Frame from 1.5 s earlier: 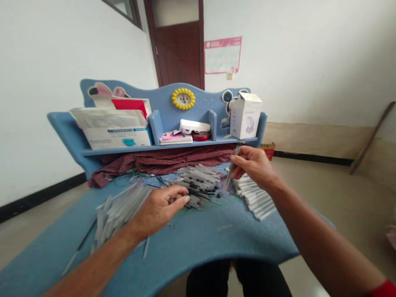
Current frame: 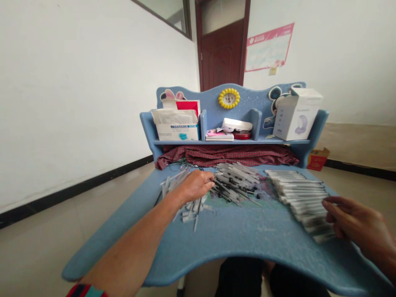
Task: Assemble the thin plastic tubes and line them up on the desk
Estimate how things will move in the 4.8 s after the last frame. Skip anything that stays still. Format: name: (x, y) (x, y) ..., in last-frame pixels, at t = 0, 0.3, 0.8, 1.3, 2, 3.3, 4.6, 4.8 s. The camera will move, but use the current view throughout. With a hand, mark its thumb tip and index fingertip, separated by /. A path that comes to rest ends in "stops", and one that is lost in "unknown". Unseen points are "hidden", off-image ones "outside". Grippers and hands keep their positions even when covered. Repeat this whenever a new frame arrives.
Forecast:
translucent gray pen tube: (327, 237) (340, 219) stops
translucent gray pen tube: hidden hidden hidden (247, 173) (245, 166) (227, 186) (233, 185) (234, 185)
thin black ink refill: hidden hidden hidden hidden (232, 189) (203, 158) (222, 193) (221, 190)
left hand: (213, 184)/(213, 186) (212, 184)/(211, 186) (209, 185)/(208, 189) (212, 191)/(213, 193) (231, 196)/(232, 199) (202, 154)/(198, 153) (221, 197)/(223, 201) (226, 203)/(231, 203)
right hand: (322, 202)/(323, 203) (299, 201)/(297, 203) (250, 178)/(249, 178) (247, 174)/(248, 174) (247, 166)/(251, 164) (224, 191)/(220, 185) (230, 181)/(230, 181) (231, 180)/(230, 180)

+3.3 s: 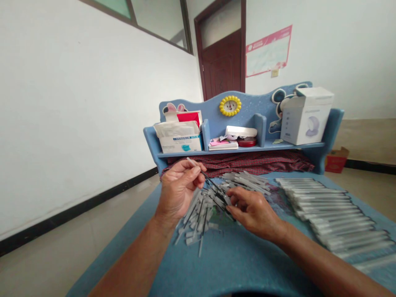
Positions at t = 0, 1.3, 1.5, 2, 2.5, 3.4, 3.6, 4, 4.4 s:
translucent gray pen tube: (234, 202) (241, 201) (242, 200) (241, 202) (241, 213) stops
thin black ink refill: (204, 174) (229, 208) (228, 206) (227, 200) (226, 193) (227, 190) hidden hidden hidden
left hand: (202, 170)/(199, 168) (228, 214)/(231, 218) (234, 220)/(240, 220) (238, 221)/(245, 218) (225, 185)/(226, 181) (229, 190)/(229, 187) stops
right hand: (230, 208)/(226, 201) (237, 196)/(237, 196) (238, 195)/(237, 194) (238, 196)/(237, 194) (233, 201)/(235, 205) (232, 205)/(232, 208) (232, 205)/(233, 209) (234, 205)/(236, 209) (234, 206)/(238, 210)

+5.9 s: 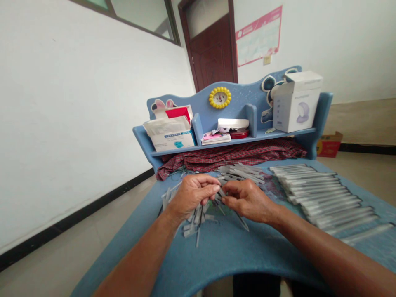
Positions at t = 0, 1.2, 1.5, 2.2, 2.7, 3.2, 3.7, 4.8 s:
translucent gray pen tube: (233, 208) (234, 208) (234, 209) (234, 209) (234, 209) (235, 207) (239, 204) (234, 188)
left hand: (221, 187)/(220, 186) (222, 185)/(219, 187) (220, 186)/(221, 185) (220, 187)/(220, 187) (220, 188)/(220, 188) (219, 192)/(220, 187) (204, 220)/(210, 221) (231, 216)/(228, 213)
right hand: (225, 200)/(231, 204) (227, 200)/(233, 204) (227, 200)/(233, 204) (227, 201)/(233, 205) (227, 202)/(233, 204) (227, 201)/(231, 204) (230, 192)/(233, 196) (232, 177)/(237, 180)

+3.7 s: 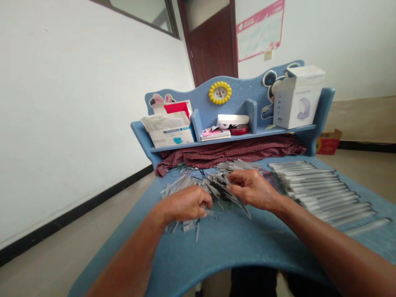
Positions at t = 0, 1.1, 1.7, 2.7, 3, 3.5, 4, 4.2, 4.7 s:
translucent gray pen tube: (238, 200) (233, 184) (230, 195) (229, 199) (229, 197) (234, 176) (240, 185) (291, 179) (315, 189)
left hand: (203, 215)/(209, 216) (230, 212)/(227, 208) (233, 222)/(230, 216) (232, 223)/(229, 219) (233, 222)/(230, 216) (234, 200)/(227, 199) (234, 194)/(232, 196) (235, 198)/(232, 200) (230, 194)/(227, 196)
right hand: (229, 188)/(232, 191) (231, 173)/(237, 175) (229, 192)/(233, 190) (226, 199)/(231, 201) (229, 197)/(231, 197) (240, 165)/(238, 146) (255, 177)/(250, 177) (307, 175)/(300, 178) (322, 186)/(313, 184)

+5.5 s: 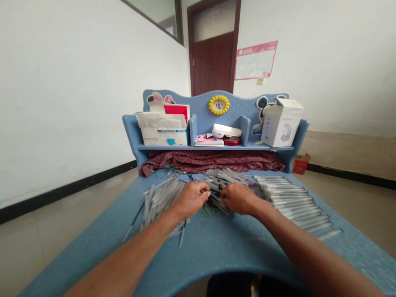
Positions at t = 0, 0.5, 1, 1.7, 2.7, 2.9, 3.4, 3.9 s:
translucent gray pen tube: hidden hidden hidden (214, 185) (230, 172) (227, 173) (225, 176) (224, 177)
left hand: (210, 194)/(211, 197) (208, 197)/(212, 199) (209, 197)/(213, 197) (208, 189)/(210, 184) (213, 209)/(217, 210) unknown

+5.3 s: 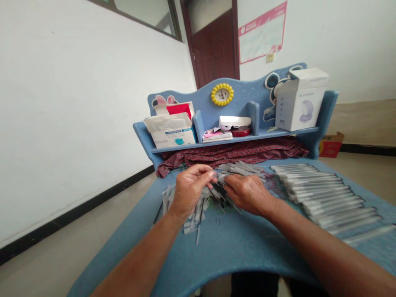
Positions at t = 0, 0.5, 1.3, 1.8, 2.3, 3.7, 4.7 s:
translucent gray pen tube: (228, 193) (231, 183) (229, 188) (227, 191) (227, 190) (224, 186) (223, 186)

